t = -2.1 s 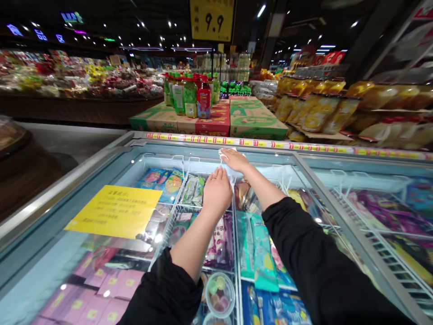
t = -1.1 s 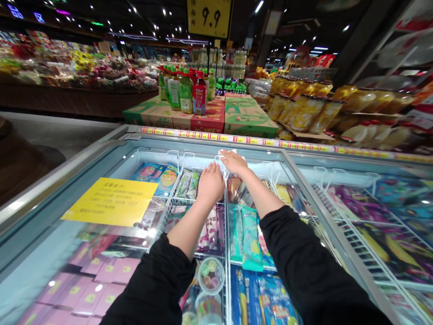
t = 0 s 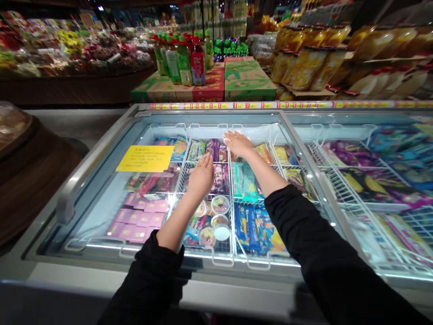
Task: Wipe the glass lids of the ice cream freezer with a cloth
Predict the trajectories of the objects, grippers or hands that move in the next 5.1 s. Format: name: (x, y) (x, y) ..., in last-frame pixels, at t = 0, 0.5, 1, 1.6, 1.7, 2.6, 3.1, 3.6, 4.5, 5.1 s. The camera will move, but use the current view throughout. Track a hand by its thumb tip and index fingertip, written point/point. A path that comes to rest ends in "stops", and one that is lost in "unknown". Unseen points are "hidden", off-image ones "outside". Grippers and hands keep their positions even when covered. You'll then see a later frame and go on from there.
small white wiping cloth: (231, 138) (228, 142) (228, 150) (233, 156) (234, 163) (223, 170) (231, 195) (242, 203) (222, 225) (233, 235)
left hand: (210, 169)/(212, 158) (212, 176)/(213, 163) (209, 178)/(210, 165) (202, 182)/(203, 168) (201, 182)/(202, 168) (202, 191)/(204, 176) (204, 213)/(210, 197) (206, 232)/(213, 212) stops
right hand: (226, 141)/(224, 134) (223, 146)/(222, 138) (224, 153)/(222, 144) (229, 160)/(227, 150) (229, 171)/(226, 160) (218, 179)/(214, 166) (228, 209)/(220, 192) (237, 214)/(230, 195) (223, 238)/(209, 221) (232, 249)/(218, 231)

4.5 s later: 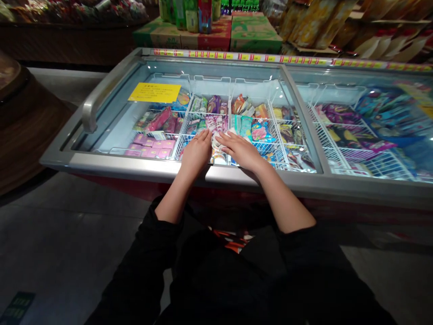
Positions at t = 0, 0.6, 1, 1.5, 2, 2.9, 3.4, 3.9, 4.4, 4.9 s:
small white wiping cloth: (221, 140) (230, 145) (244, 158) (245, 162) (250, 165) (232, 159) (226, 151) (224, 140) (221, 136) (221, 134)
left hand: (208, 143)/(214, 132) (208, 143)/(214, 132) (208, 144)/(214, 132) (208, 144)/(215, 131) (206, 145)/(214, 132) (196, 148)/(210, 135) (194, 154)/(202, 141) stops
right hand: (222, 149)/(211, 138) (228, 154)/(218, 144) (242, 164)/(231, 158) (242, 170)/(231, 158) (241, 178)/(228, 168) (224, 170)/(217, 160) (221, 163)/(212, 154) (221, 150)/(212, 141) (220, 145)/(212, 136) (220, 140)/(212, 133)

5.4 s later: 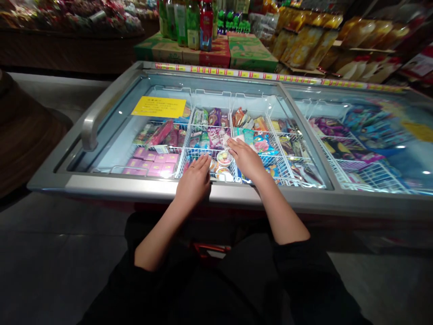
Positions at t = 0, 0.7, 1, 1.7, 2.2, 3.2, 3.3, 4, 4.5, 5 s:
small white wiping cloth: (231, 144) (238, 148) (227, 137) (238, 129) (234, 128) (223, 123) (226, 119) (230, 115) (223, 123) (226, 125)
left hand: (206, 171)/(213, 158) (211, 147)/(214, 136) (214, 134)/(216, 124) (213, 136)/(218, 126) (213, 136)/(218, 127) (214, 137)/(220, 127) (213, 136)/(218, 127) (213, 137)/(217, 128) (213, 121)/(216, 112) (213, 123)/(216, 114)
right hand: (229, 151)/(223, 142) (233, 156)/(228, 146) (225, 147)/(218, 138) (234, 138)/(232, 130) (232, 135)/(228, 126) (223, 130)/(218, 123) (225, 124)/(220, 118) (229, 121)/(226, 114) (226, 127)/(218, 121) (228, 128)/(223, 125)

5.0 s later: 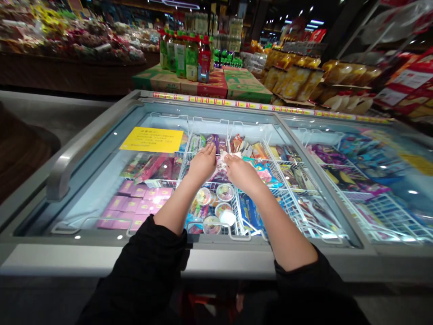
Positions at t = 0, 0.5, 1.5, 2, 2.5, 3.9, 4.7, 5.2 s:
small white wiping cloth: (227, 160) (235, 144) (229, 140) (222, 145) (233, 143) (224, 139) (218, 130) (217, 133)
right hand: (229, 165)/(223, 159) (235, 151)/(232, 144) (227, 144)/(223, 137) (224, 151)/(217, 144) (232, 150)/(226, 143) (221, 143)/(216, 137) (216, 133)/(211, 128) (217, 137)/(212, 131)

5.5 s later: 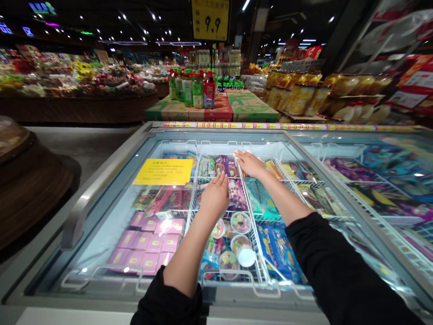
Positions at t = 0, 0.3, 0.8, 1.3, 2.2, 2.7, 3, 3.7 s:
small white wiping cloth: (239, 155) (228, 156) (234, 160) (238, 157) (233, 143) (227, 144) (236, 144) (236, 142)
left hand: (224, 189)/(227, 177) (223, 187)/(228, 178) (222, 161)/(225, 153) (221, 163)/(220, 155) stops
right hand: (238, 159)/(233, 154) (228, 160)/(222, 154) (232, 165)/(225, 158) (237, 159)/(231, 153) (229, 147)/(226, 143) (226, 148)/(222, 143) (234, 148)/(229, 143) (232, 144)/(230, 141)

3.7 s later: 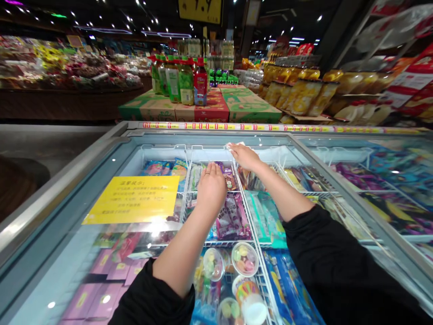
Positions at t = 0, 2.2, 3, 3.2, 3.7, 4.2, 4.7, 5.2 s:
small white wiping cloth: (234, 147) (213, 137) (222, 138) (225, 144) (224, 146) (224, 152) (219, 162) (212, 183)
left hand: (219, 175)/(217, 165) (221, 177)/(218, 165) (220, 177)/(218, 165) (220, 177)/(218, 165) (219, 177)/(219, 171) (202, 226)/(208, 207) (192, 236)/(205, 214) (190, 240)/(203, 219)
right hand: (230, 150)/(226, 145) (211, 137)/(208, 135) (215, 141)/(214, 137) (221, 149)/(216, 145) (217, 149)/(216, 145) (219, 159)/(215, 154) (215, 167)/(210, 161) (212, 190)/(204, 180)

